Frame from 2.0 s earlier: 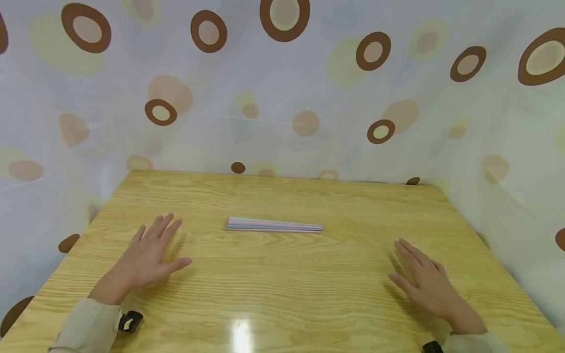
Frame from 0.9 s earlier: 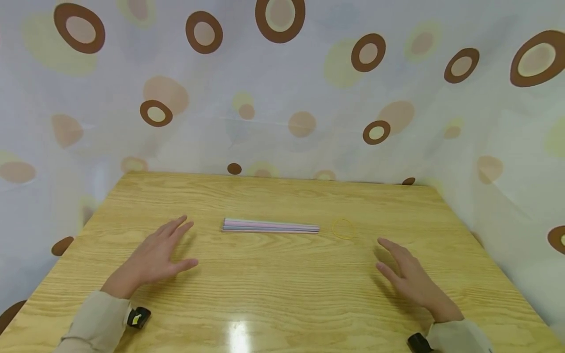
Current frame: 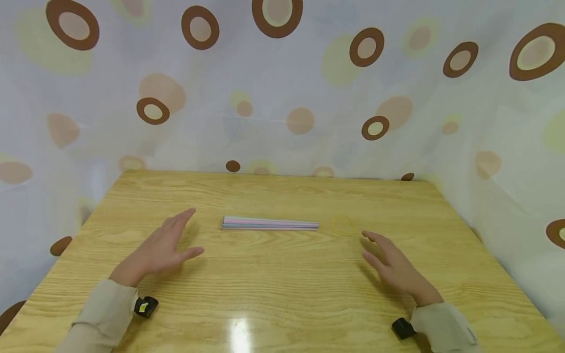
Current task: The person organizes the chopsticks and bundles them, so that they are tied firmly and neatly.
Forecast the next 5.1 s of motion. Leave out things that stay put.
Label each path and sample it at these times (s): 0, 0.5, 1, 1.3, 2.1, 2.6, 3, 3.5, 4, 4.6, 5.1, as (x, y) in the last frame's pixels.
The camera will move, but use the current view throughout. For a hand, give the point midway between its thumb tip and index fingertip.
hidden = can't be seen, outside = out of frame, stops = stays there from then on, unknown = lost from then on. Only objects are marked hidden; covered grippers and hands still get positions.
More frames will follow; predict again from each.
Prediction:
left hand: (209, 227) (212, 226) (224, 221) (234, 220) (247, 217) (255, 217) (255, 219) (256, 222) stops
right hand: (366, 240) (358, 235) (351, 231) (346, 227) (326, 219) (310, 219) (309, 222) stops

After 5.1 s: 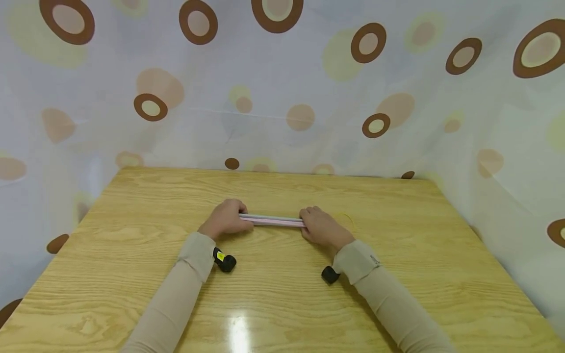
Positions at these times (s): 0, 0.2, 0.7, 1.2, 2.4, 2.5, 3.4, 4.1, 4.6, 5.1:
bundle of pastel chopsticks: (270, 221) (272, 221) (271, 221) (275, 219) (277, 217) (277, 217) (281, 210) stops
left hand: (256, 222) (255, 223) (257, 222) (258, 226) (273, 224) (273, 224) (270, 205) (271, 219) (268, 216) (269, 221)
right hand: (308, 223) (309, 225) (303, 226) (306, 218) (316, 199) (317, 198) (321, 198) (324, 195) (321, 202) (321, 202)

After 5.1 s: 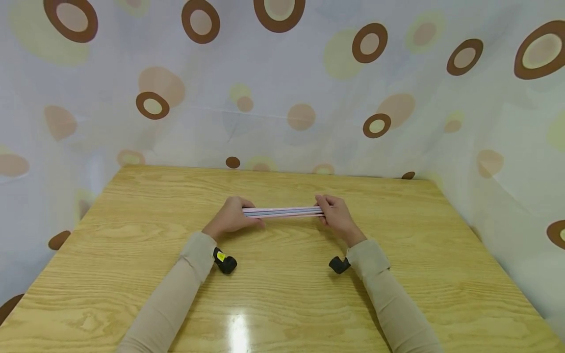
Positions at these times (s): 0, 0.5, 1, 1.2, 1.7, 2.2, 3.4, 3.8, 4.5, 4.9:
right hand: (321, 201) (322, 201) (325, 197) (330, 194) (346, 201) (343, 217) (345, 213) (348, 210) (346, 194) (345, 200)

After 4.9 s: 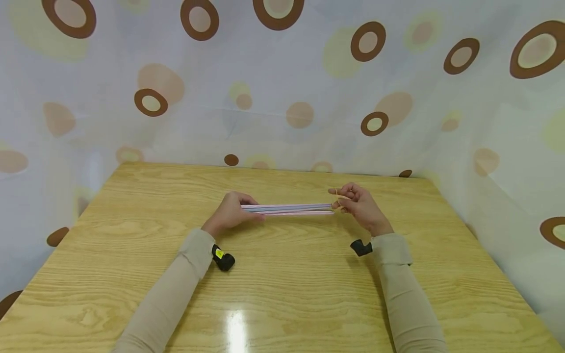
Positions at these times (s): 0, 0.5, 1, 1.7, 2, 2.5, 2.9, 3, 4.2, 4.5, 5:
bundle of pastel chopsticks: (285, 209) (285, 208) (283, 204) (284, 205) (287, 204) (287, 201) (288, 203) (288, 201) (283, 191) (281, 189) (283, 184)
yellow rubber band: (337, 199) (336, 199) (335, 197) (326, 201) (322, 203) (322, 202) (321, 203) (321, 204) (294, 203) (294, 201) (305, 197)
left hand: (271, 212) (270, 212) (268, 210) (270, 210) (271, 210) (271, 207) (272, 208) (272, 207) (270, 200) stops
right hand: (343, 198) (337, 199) (333, 192) (325, 198) (320, 198) (321, 195) (320, 196) (318, 195) (296, 210) (297, 202) (307, 189)

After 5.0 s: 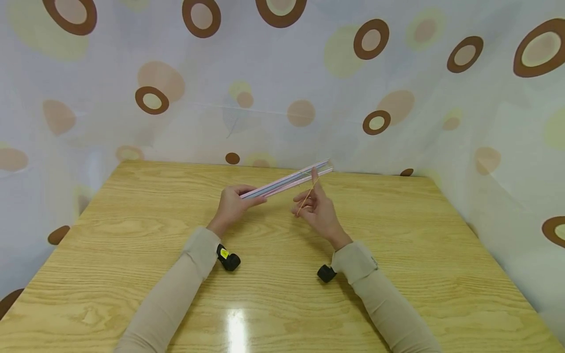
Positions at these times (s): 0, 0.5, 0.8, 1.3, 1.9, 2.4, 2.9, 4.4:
bundle of pastel chopsticks: (285, 182) (287, 183) (290, 188) (293, 193) (296, 197) (297, 198) (295, 194) (287, 186)
yellow rubber band: (306, 196) (321, 190) (330, 185) (331, 191) (331, 193) (329, 197) (322, 194) (320, 189)
left hand: (271, 195) (274, 195) (275, 199) (275, 201) (277, 202) (278, 204) (278, 201) (277, 197)
right hand: (309, 188) (323, 181) (336, 181) (341, 174) (329, 182) (329, 189) (325, 193) (322, 183)

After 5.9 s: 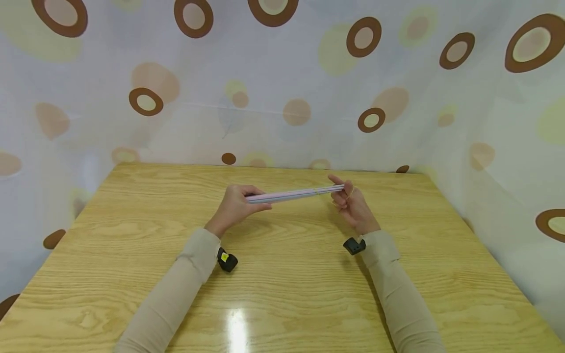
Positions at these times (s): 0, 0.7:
right hand: (343, 178) (332, 186)

